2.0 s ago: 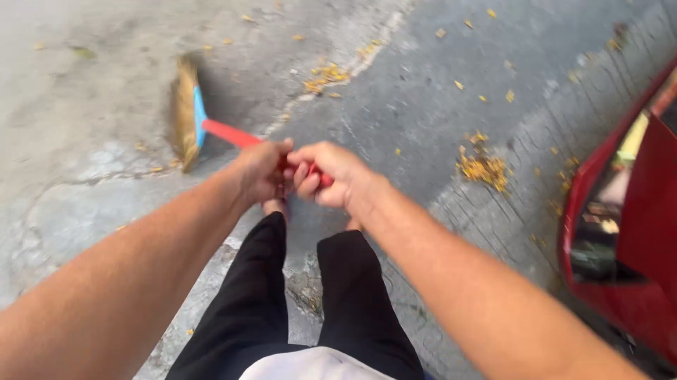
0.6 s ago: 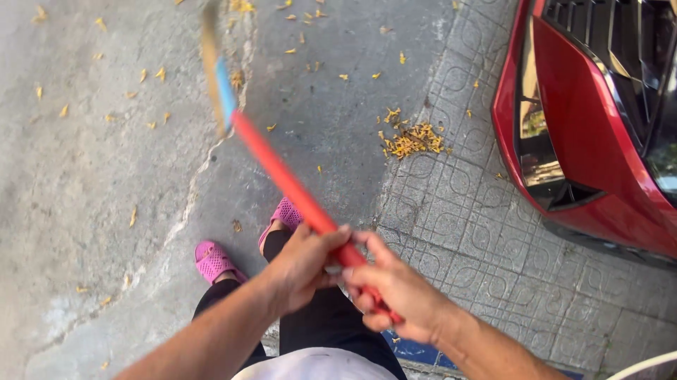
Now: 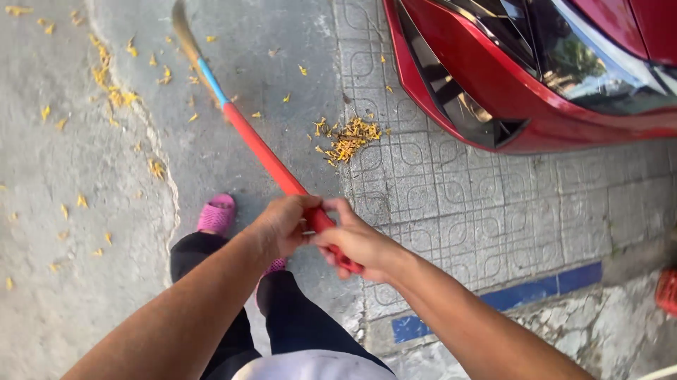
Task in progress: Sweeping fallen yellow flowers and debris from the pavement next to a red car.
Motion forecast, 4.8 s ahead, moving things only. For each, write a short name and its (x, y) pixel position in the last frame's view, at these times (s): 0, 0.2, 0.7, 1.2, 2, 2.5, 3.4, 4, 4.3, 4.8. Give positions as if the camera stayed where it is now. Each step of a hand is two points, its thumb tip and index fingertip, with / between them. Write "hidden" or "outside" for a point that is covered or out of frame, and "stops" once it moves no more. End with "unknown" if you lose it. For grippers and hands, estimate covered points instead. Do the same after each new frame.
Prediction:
red-handled straw broom: (245, 129) (308, 181) (393, 255) (468, 257) (477, 257) (453, 182) (451, 231) (469, 202) (473, 230) (504, 268)
pile of yellow flowers: (351, 137) (351, 137) (351, 137) (351, 137) (351, 137) (413, 145) (357, 141) stops
left hand: (316, 200)/(316, 206) (370, 270)/(372, 280) (383, 299)/(371, 308) (481, 329)/(470, 339) (474, 313)/(466, 317) (448, 250)/(437, 256) (449, 303)/(431, 288) (443, 241)/(426, 239) (476, 309)/(451, 308) (446, 287)/(439, 286)
right hand: (319, 243)/(321, 213) (397, 346)/(383, 303) (391, 330)/(396, 323) outside/(502, 363) (482, 340)/(478, 330) (478, 290)/(469, 265) (471, 356)/(462, 327) (483, 257)/(474, 246) (510, 348)/(496, 322) (478, 312)/(482, 303)

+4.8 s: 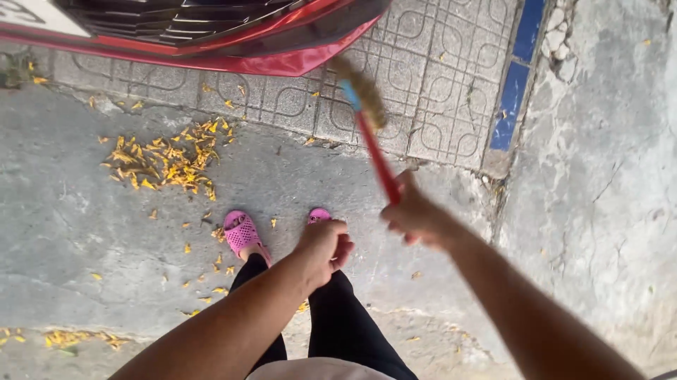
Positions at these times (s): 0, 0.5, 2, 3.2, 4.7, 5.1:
red-handled straw broom: (369, 139) (457, 152) (381, 216) (333, 190) (197, 150) (143, 194)
left hand: (346, 228)/(344, 229) (391, 262)/(396, 265) (429, 264)/(416, 265) (310, 272)/(307, 270) (208, 265)/(222, 265) (228, 239)/(249, 243)
right hand: (387, 216)/(392, 188) (550, 253)/(531, 224) (478, 329)/(456, 315) (428, 295)/(419, 267) (223, 216)/(235, 176) (268, 274)/(275, 236)

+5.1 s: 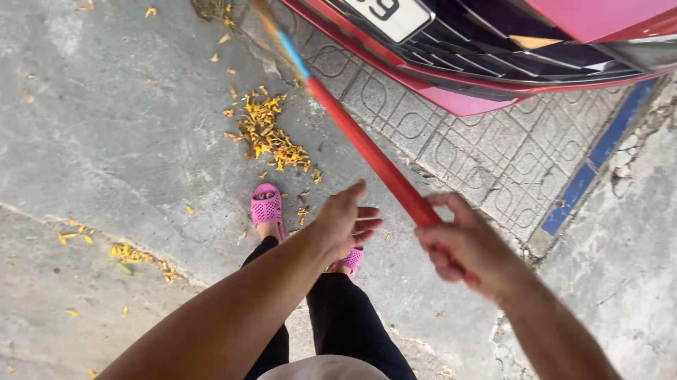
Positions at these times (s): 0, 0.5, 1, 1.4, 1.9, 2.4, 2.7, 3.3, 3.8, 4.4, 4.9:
red-handled straw broom: (336, 111) (305, 119) (367, 158) (357, 160) (437, 288) (379, 253) (411, 264) (315, 194) (248, 169) (201, 340) outside
pile of yellow flowers: (268, 132) (268, 132) (268, 132) (301, 121) (305, 169) (305, 169) (305, 169) (263, 130) (212, 288) stops
left hand: (359, 183)/(360, 196) (278, 147)/(290, 162) (389, 213)/(389, 222) (371, 205)/(370, 210) (452, 336)/(445, 346) (418, 326)/(410, 330) (425, 311)/(419, 321) (358, 246)/(357, 255) (305, 198)/(307, 199) (264, 306)/(265, 308) outside
right hand: (416, 227)/(420, 200) (310, 186)/(322, 163) (400, 293)/(402, 258) (396, 272)/(393, 244) outside outside/(441, 378) (429, 370)/(428, 354) (383, 330)/(373, 295) (307, 267)/(303, 255) outside/(306, 366) outside

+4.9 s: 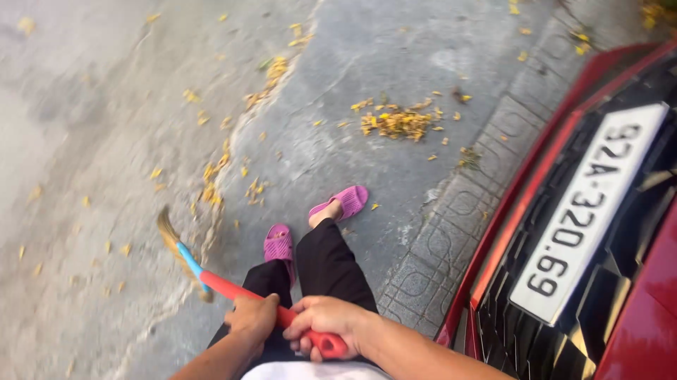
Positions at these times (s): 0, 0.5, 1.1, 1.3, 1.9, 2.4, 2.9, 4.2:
red-handled straw broom: (224, 286) (389, 188) (322, 231) (313, 218) (330, 90) (216, 197) (198, 195) (342, 124)
left hand: (272, 289)/(256, 293) (666, 241)/outside (574, 129)/(620, 89) (396, 177)/(412, 159) (317, 174)/(317, 175) (263, 200)/(271, 206) (253, 213)/(255, 209) (376, 172)/(367, 163)
right hand: (294, 334)/(291, 324) (442, 238)/(437, 250) (353, 279)/(347, 256) (340, 252)/(335, 241) (384, 183)/(381, 157) (265, 211)/(263, 209) (261, 237)/(252, 219) (371, 197)/(371, 175)

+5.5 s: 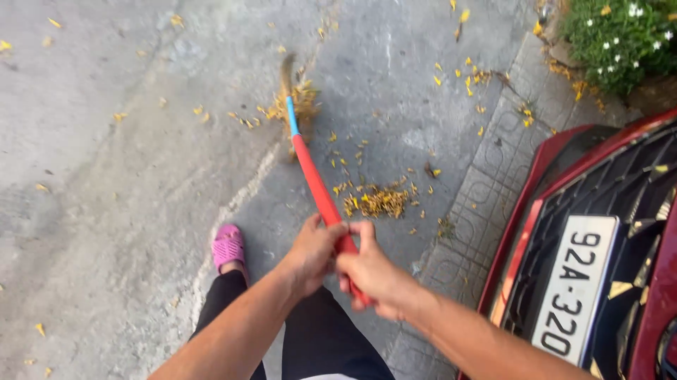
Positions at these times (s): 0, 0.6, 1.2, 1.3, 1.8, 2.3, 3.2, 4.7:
red-handled straw broom: (310, 171) (145, 216) (18, 300) (6, 350) (70, 200) outside (276, 190) (407, 111)
left hand: (340, 225)/(334, 220) (216, 236)/(226, 239) (136, 317)/(162, 318) (118, 329)/(145, 330) (176, 208)/(181, 221) (113, 220)/(133, 234) (265, 275)/(250, 284) (362, 160)/(353, 162)
right hand: (338, 268)/(341, 234) (215, 258)/(214, 242) (100, 369)/(116, 334) (87, 366)/(92, 351) (149, 251)/(165, 226) (77, 262)/(94, 236) outside/(193, 370) (361, 166)/(365, 167)

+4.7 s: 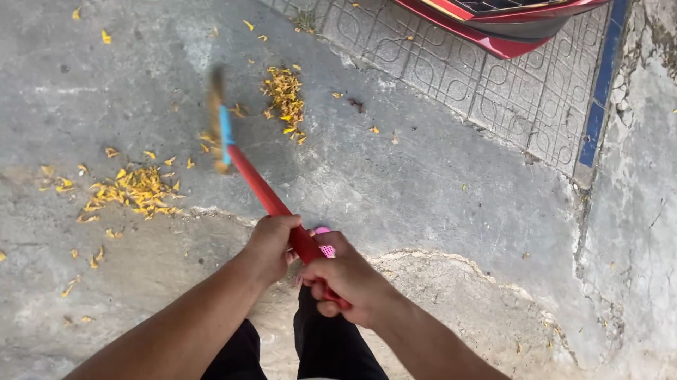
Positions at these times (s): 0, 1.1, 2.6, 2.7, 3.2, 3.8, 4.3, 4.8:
red-handled straw broom: (251, 176) (370, 134) (500, 125) (502, 105) (327, 88) (381, 103) (375, 96) (297, 97)
pile of yellow flowers: (285, 97) (323, 100) (295, 115) stops
left hand: (298, 220)/(299, 220) (383, 175)/(380, 189) (337, 208)/(339, 211) (336, 204)/(338, 207) (380, 177)/(381, 179) (318, 201)/(323, 202) (296, 194)/(298, 200) (325, 198)/(331, 203)
right hand: (307, 276)/(308, 245) (400, 195)/(402, 179) (511, 153)/(510, 154) (508, 125)/(505, 122) (416, 142)/(402, 121) (411, 153)/(414, 138) (416, 162)/(416, 142) (385, 184)/(380, 161)

